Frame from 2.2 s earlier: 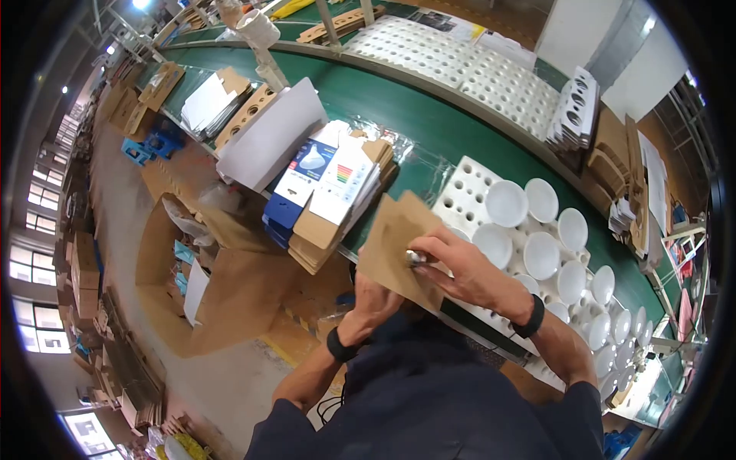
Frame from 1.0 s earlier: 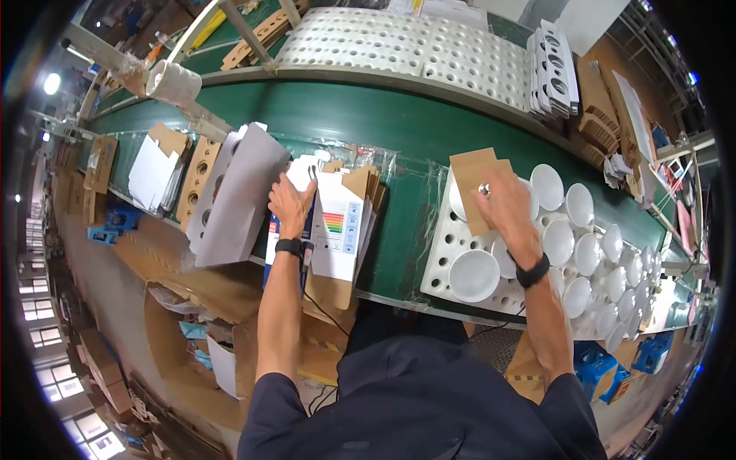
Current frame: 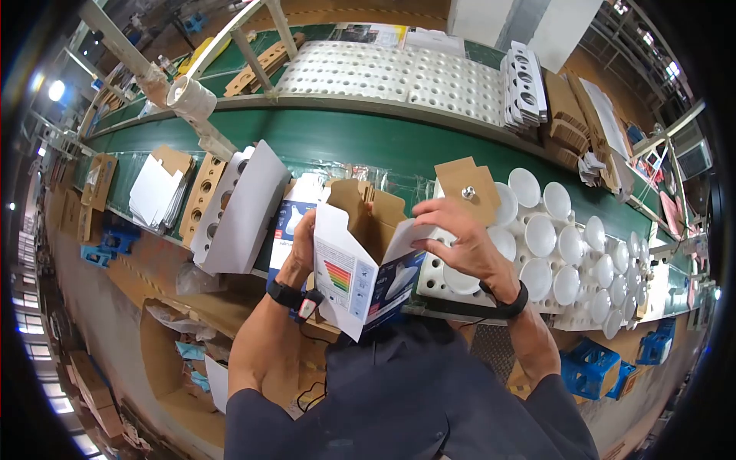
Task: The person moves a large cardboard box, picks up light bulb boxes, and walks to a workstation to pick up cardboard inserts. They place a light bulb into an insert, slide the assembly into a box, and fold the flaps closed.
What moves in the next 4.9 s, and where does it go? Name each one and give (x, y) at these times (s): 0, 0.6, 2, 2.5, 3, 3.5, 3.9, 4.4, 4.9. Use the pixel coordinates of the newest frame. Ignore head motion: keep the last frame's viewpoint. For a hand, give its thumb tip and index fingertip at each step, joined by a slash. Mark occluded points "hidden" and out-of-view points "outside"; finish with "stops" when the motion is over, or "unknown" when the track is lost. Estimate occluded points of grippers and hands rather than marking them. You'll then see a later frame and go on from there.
white light bulb: (468, 193) (468, 193) (341, 216) (357, 213) (378, 182) (362, 211) (366, 229) (371, 237) (363, 238)
brown cardboard insert: (467, 190) (467, 190) (367, 208) (356, 217) (404, 173) (394, 207) (375, 219) (377, 229) (375, 226)
blue and white light bulb box: (366, 264) (363, 247) (320, 226) (330, 231) (319, 213) (326, 233) (334, 243) (339, 250) (346, 255)
left hand: (319, 207)/(346, 214) (333, 271)/(300, 231) (323, 280)/(283, 220) (338, 285)/(302, 224) (330, 263)/(300, 203) (327, 283)/(289, 223) (340, 292)/(294, 229) (350, 296)/(310, 238) (359, 301)/(314, 248)
right hand: (416, 253)/(416, 227) (386, 224)/(389, 220) (373, 199)/(369, 199) (361, 214)/(359, 210) (421, 185)/(412, 172) (415, 212)/(405, 205) (389, 219)/(375, 202) (380, 222)/(382, 215) (381, 218)/(373, 212)

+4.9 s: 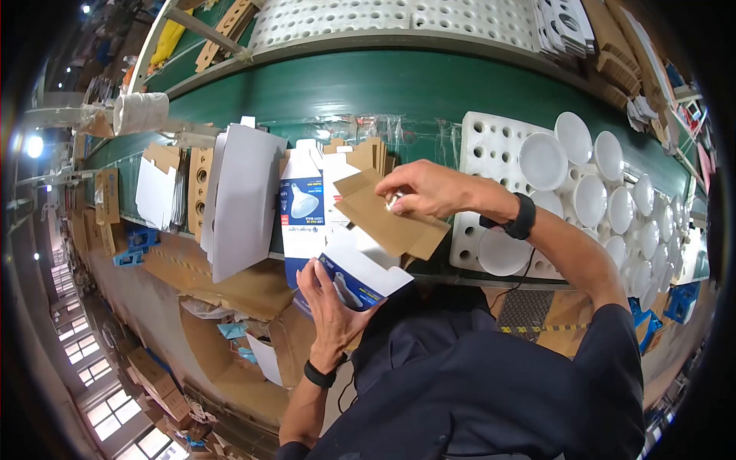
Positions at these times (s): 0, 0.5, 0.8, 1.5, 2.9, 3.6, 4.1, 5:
white light bulb: (375, 233) (379, 212) (382, 207) (353, 216) (318, 213) (342, 217) (341, 232) (343, 250)
brown cardboard insert: (389, 215) (379, 222) (380, 218) (364, 204) (311, 222) (343, 223) (339, 232) (331, 239)
blue and white light bulb box: (352, 276) (344, 271) (344, 273) (327, 253) (334, 282) (345, 262) (331, 256) (335, 238)
left hand: (381, 300)/(315, 260) (372, 295)/(306, 253) (376, 291)/(307, 261) (362, 274)/(298, 239) (316, 238)/(323, 223) (308, 228)/(315, 215) (306, 231)/(311, 220) (317, 233)/(310, 205)
right hand: (394, 208)/(384, 198) (385, 214)/(372, 204) (386, 209)/(378, 204) (369, 200)/(359, 194) (321, 214)/(314, 209) (342, 221)/(337, 222) (350, 232)/(331, 234) (353, 248)/(338, 252)

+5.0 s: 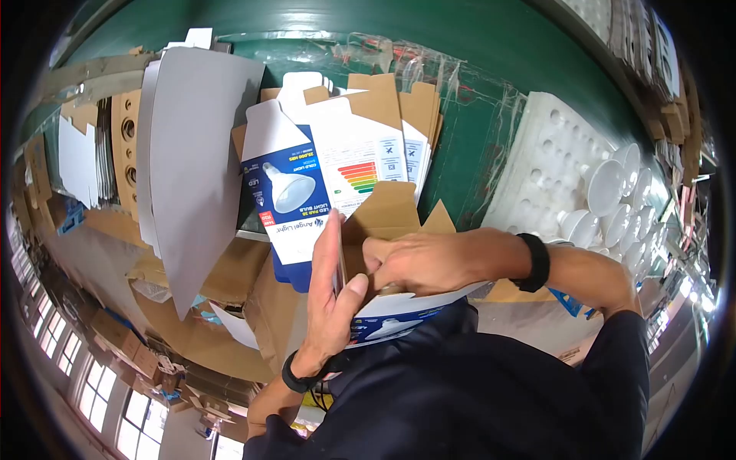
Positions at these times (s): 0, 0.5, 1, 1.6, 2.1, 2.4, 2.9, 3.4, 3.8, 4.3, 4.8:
white light bulb: (389, 289) (370, 275) hidden hidden hidden hidden hidden hidden hidden hidden hidden
brown cardboard insert: (366, 267) (378, 265) (381, 261) hidden hidden hidden hidden hidden hidden hidden hidden
blue and white light bulb box: (389, 287) (374, 283) (379, 283) (366, 290) (372, 287) (382, 287) (387, 285) (395, 280) (406, 285) (409, 291) (418, 294)
left hand: (358, 279)/(328, 211) (329, 279)/(305, 221) (343, 299)/(346, 236) (328, 281)/(317, 237) (357, 321)/(350, 292) (385, 326)/(373, 301) (396, 315)/(377, 292) (368, 313)/(379, 278) (376, 322)/(394, 283) (377, 326)/(395, 284) (382, 330)/(399, 289)
right hand: (404, 287)/(380, 289) (454, 247)/(457, 167) (403, 262)/(420, 209) (389, 284)/(364, 264) (386, 277)/(374, 237) (385, 283)/(373, 235) (393, 269)/(374, 234) (399, 230)/(402, 232) (405, 249)/(384, 215) (415, 272)/(386, 235) (438, 254)/(390, 235)

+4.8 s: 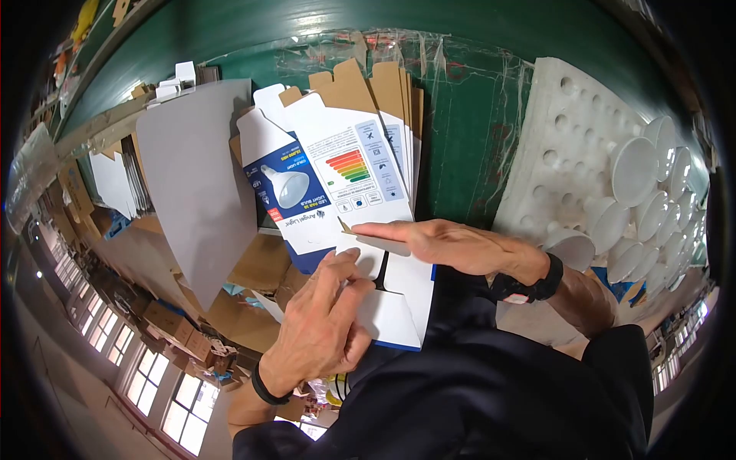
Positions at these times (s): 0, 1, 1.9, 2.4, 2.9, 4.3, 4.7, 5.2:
blue and white light bulb box: (385, 292) (386, 286) (381, 286) (377, 288) (339, 278) (564, 0) (569, 2) outside
left hand: (353, 324)/(366, 286) (352, 314)/(355, 267) (356, 311)/(329, 251) (369, 336)/(333, 239) (282, 234)/(305, 207) (519, 4)/outside outside (519, 42)/(504, 16)
right hand: (396, 254)/(361, 231) (395, 275)/(365, 241) (384, 278)/(371, 233) (395, 256)/(378, 232) (430, 293)/(415, 256) (596, 44)/(585, 25) unknown

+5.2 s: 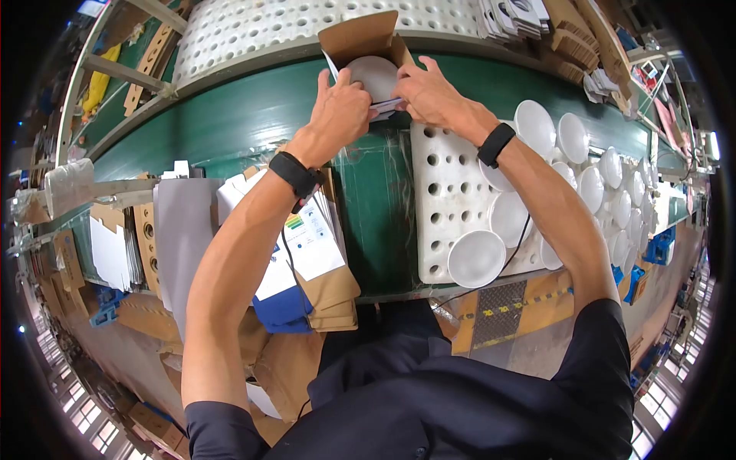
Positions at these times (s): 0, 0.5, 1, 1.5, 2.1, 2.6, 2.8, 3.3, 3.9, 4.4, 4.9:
blue and white light bulb box: (370, 78) (371, 81) (381, 81) (376, 86) (374, 89) (369, 92) (368, 91) (366, 93) (367, 87) (370, 90) (373, 90)
left hand: (368, 115)/(357, 104) (354, 110)/(353, 106) (353, 118)/(368, 107) (358, 129)/(378, 92) (360, 124)/(373, 90) (333, 124)/(351, 80) (330, 127)/(353, 81) (329, 126)/(345, 83) (330, 124)/(335, 86) (342, 120)/(318, 74) (337, 120)/(334, 79)
right hand: (402, 105)/(399, 99) (417, 73)/(411, 62) (380, 92)/(386, 63) (379, 58)/(389, 59) (378, 100)/(362, 75) (381, 106)/(371, 84) (403, 133)/(382, 92) (377, 107)/(357, 74) (395, 105)/(383, 94) (378, 104)/(347, 79) (385, 103)/(357, 92)

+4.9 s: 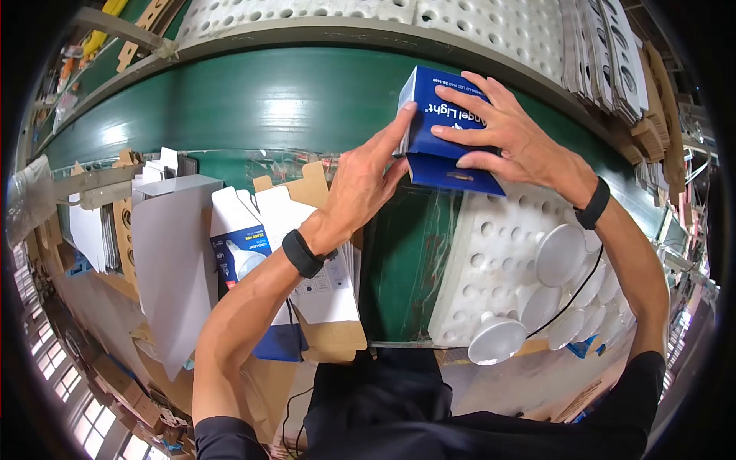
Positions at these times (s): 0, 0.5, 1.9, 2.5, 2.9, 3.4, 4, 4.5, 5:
blue and white light bulb box: (449, 127) (452, 119) (387, 78) stops
brown cardboard insert: hidden hidden hidden hidden hidden (644, 300) (646, 294) (644, 295) (664, 339)
left hand: (395, 158)/(412, 104) (436, 164)/(428, 118) (331, 68)/(325, 70) (414, 349)/(414, 319) (461, 375)/(469, 345) (519, 356)/(525, 326) (534, 326)/(543, 295) (540, 323)/(550, 294) (529, 328)/(534, 303)
right hand: (466, 159)/(437, 133) (459, 146)/(492, 74) (416, 68)/(417, 81) (492, 397)/(499, 376) (605, 359)/(602, 355) (632, 314)/(633, 316) (638, 296)/(647, 294) (639, 295)/(649, 296) (656, 351)/(656, 333)

